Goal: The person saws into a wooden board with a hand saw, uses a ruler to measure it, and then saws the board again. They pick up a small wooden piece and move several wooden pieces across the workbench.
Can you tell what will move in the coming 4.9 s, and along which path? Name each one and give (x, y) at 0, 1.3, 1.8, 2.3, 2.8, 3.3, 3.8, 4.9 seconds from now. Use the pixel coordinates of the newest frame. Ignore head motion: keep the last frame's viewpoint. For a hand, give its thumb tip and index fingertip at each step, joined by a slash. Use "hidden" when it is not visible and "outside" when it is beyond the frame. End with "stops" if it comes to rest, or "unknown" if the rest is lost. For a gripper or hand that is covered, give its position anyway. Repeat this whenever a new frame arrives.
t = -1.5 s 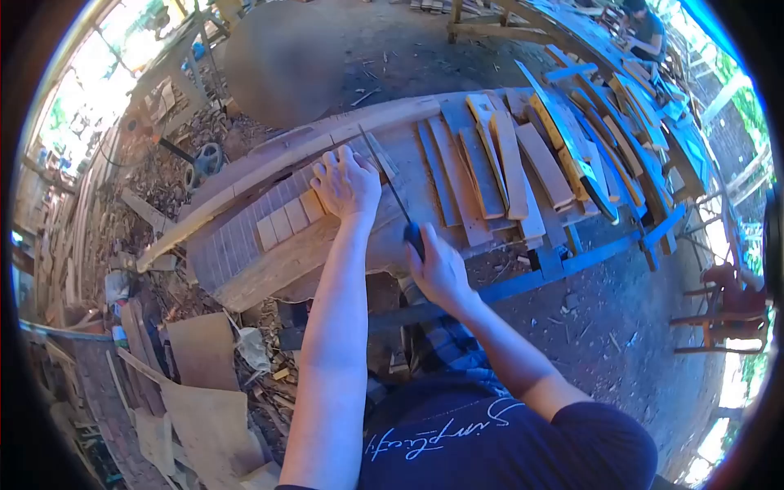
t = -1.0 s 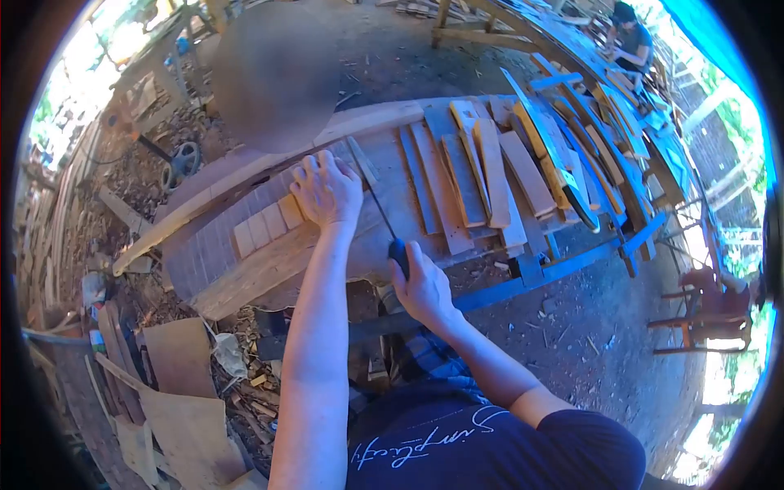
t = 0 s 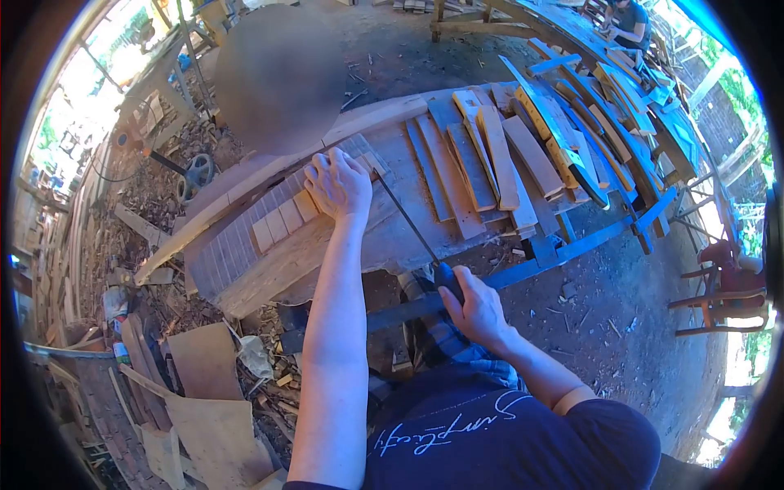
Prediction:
short saw with dark cloth-wrapped handle: (420, 238) (388, 180) (385, 178) (371, 154) (368, 151) (390, 186) (386, 181) (385, 166)
left hand: (346, 156)/(339, 160) (364, 152)/(352, 169) (366, 153)/(354, 170) (367, 154)/(355, 171) (362, 154)/(355, 171) (363, 154)/(356, 172) (365, 157)/(356, 174) (380, 164)/(367, 180)
right hand: (442, 290)/(455, 275) (402, 227)/(419, 220) (400, 224)/(415, 216) (389, 203)/(403, 196) (388, 194)/(400, 187) (405, 227)/(416, 221) (399, 221)/(413, 216) (398, 205)/(412, 203)

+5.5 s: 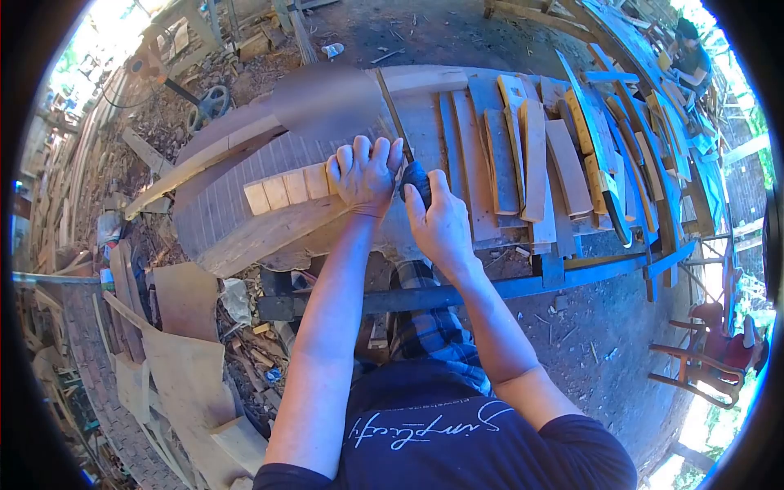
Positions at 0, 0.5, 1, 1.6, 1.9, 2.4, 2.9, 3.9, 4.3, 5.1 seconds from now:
short saw with dark cloth-wrapped handle: (403, 141) (428, 153) (423, 156) stops
long saw with white and black handle: (599, 148) (599, 148) (599, 148) (619, 148) (475, 134) (390, 152) (392, 167) (396, 158) (386, 162) (388, 159)
short wooden board with saw cuts: (323, 180) (308, 159) (305, 157) (308, 158) (308, 158) (300, 158) stops
left hand: (398, 141)/(382, 155) (361, 102)/(344, 108) (370, 107)/(350, 113) (354, 107)/(343, 115) (353, 108)/(344, 114) (349, 111)/(338, 112) stops
right hand: (409, 188)/(427, 188) (424, 196)/(450, 171) (580, 235)/(597, 216) (606, 212)/(607, 213) (487, 243)/(492, 244) (420, 246)/(426, 255) (430, 251)/(426, 264) (440, 235)/(435, 255) (426, 253)/(431, 258) (420, 245)/(428, 253)

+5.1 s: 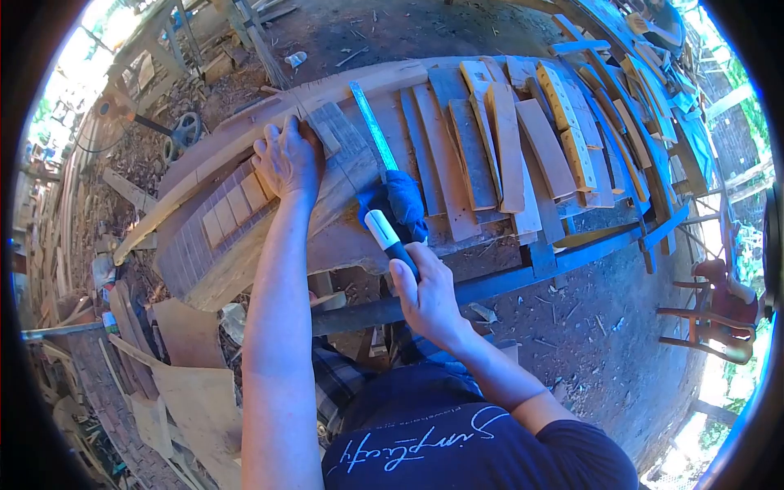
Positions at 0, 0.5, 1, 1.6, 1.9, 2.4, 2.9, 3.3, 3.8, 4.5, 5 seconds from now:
long saw with white and black handle: (345, 175) (320, 139) (313, 127) (338, 164) (322, 139) (344, 159) (322, 139) (346, 184) (353, 199) (339, 160) (359, 190)
right hand: (390, 261)/(402, 266) (356, 203)/(371, 224) (350, 180)/(361, 202) (396, 258)/(399, 271) (370, 211)/(379, 227) (397, 250)/(398, 252) (368, 223)/(376, 234) (384, 273)/(394, 279) (400, 300)/(408, 301) (384, 256)/(393, 258) (408, 280)/(411, 283)

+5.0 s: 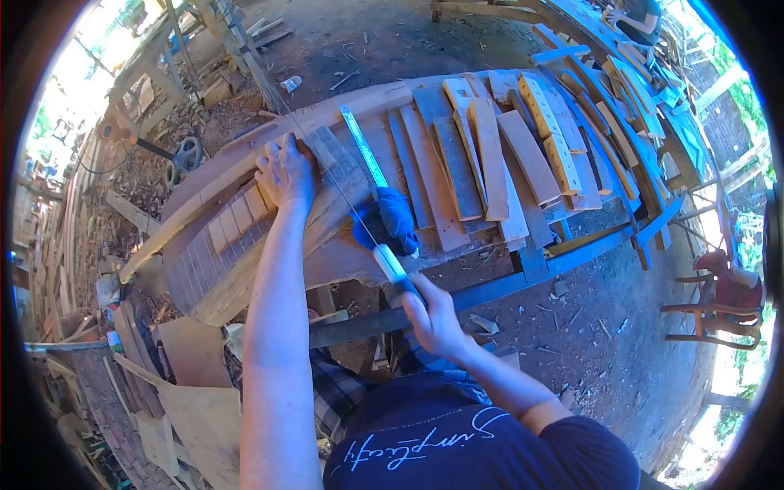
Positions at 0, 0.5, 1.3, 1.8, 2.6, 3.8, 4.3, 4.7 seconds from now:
long saw with white and black handle: (350, 206) (349, 214) (340, 202) (329, 177) (330, 187) (331, 188) (321, 174) (296, 156)
short wooden board with saw cuts: (263, 197) (263, 196) (262, 193) (262, 194) (269, 209) (269, 211) (260, 214) (262, 190)
left hand: (297, 144)/(290, 144) (294, 148)/(291, 143) (298, 145)/(291, 146) (301, 141)/(295, 143) (309, 168)/(303, 161) outside (289, 184)/(277, 177) (288, 151)/(282, 153)
right hand: (398, 287)/(403, 291) (398, 304)/(407, 305) (383, 288)/(396, 291) (365, 256)/(378, 262) (360, 264)/(373, 269) (362, 263)/(369, 271) (358, 242)/(366, 261) (330, 220)/(352, 235)

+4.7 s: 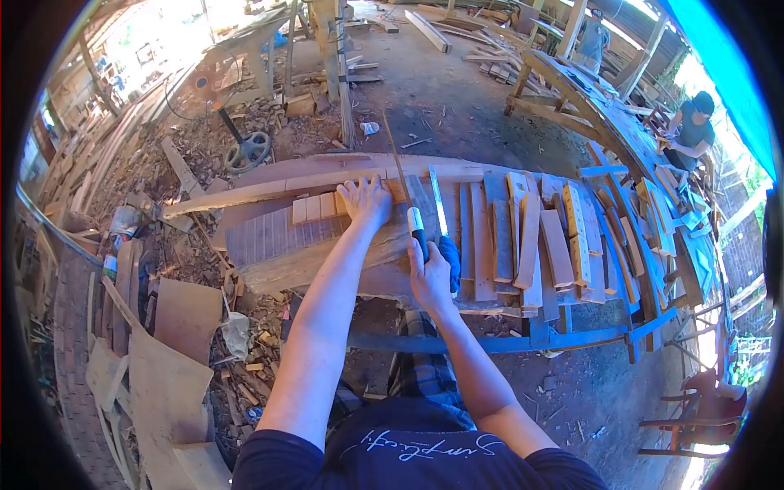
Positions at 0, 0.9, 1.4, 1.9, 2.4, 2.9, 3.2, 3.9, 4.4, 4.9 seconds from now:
long saw with white and black handle: (404, 186) (400, 184) (407, 200) (401, 183) (408, 196) (375, 190) (315, 196) (320, 203) (311, 197) (316, 201)
short wooden board with saw cuts: (348, 202) (347, 207) (352, 204) (353, 199) (352, 197) (329, 209) (273, 228) stops
left hand: (384, 182)/(375, 182) (388, 178)/(382, 183) (390, 177)/(382, 187) (393, 176)/(385, 185) (396, 177)/(386, 186) (365, 185)/(360, 181) (307, 202)/(303, 199) (309, 198)/(306, 203) (310, 198)/(309, 213) (311, 194)/(309, 210)
right hand: (413, 240)/(419, 260) (409, 240)/(415, 257) (425, 249)/(430, 267) (415, 229)/(424, 245) (407, 243)/(412, 263) (392, 239)/(409, 254) (337, 241)/(353, 258) (332, 246)/(336, 269) (316, 245)/(332, 273) (317, 242)/(326, 267)

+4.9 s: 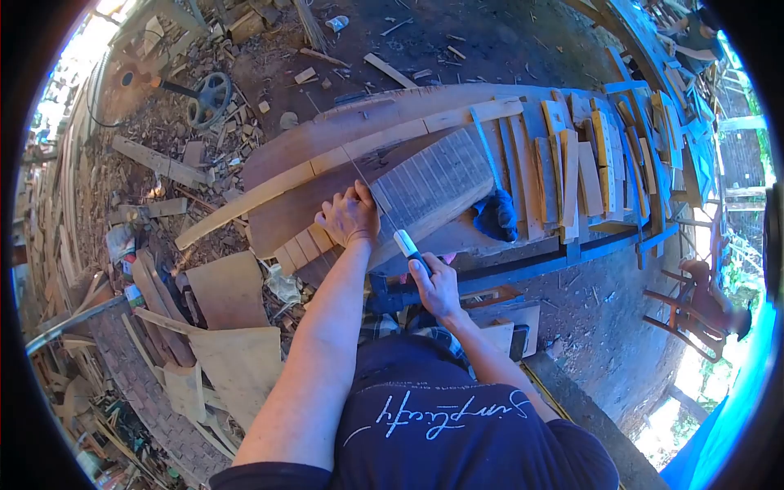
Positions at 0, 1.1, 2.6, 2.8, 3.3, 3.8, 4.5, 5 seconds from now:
long saw with white and black handle: (377, 202) (380, 205) (403, 254) (379, 210) (391, 231) (405, 254) (381, 214) (381, 213)
right hand: (408, 259)/(414, 266) (411, 275)/(414, 274) (428, 311)/(431, 306) (404, 275)/(412, 274) (421, 302)/(428, 299) (429, 313)/(433, 307) (408, 280)/(417, 279) (407, 280)/(415, 279)

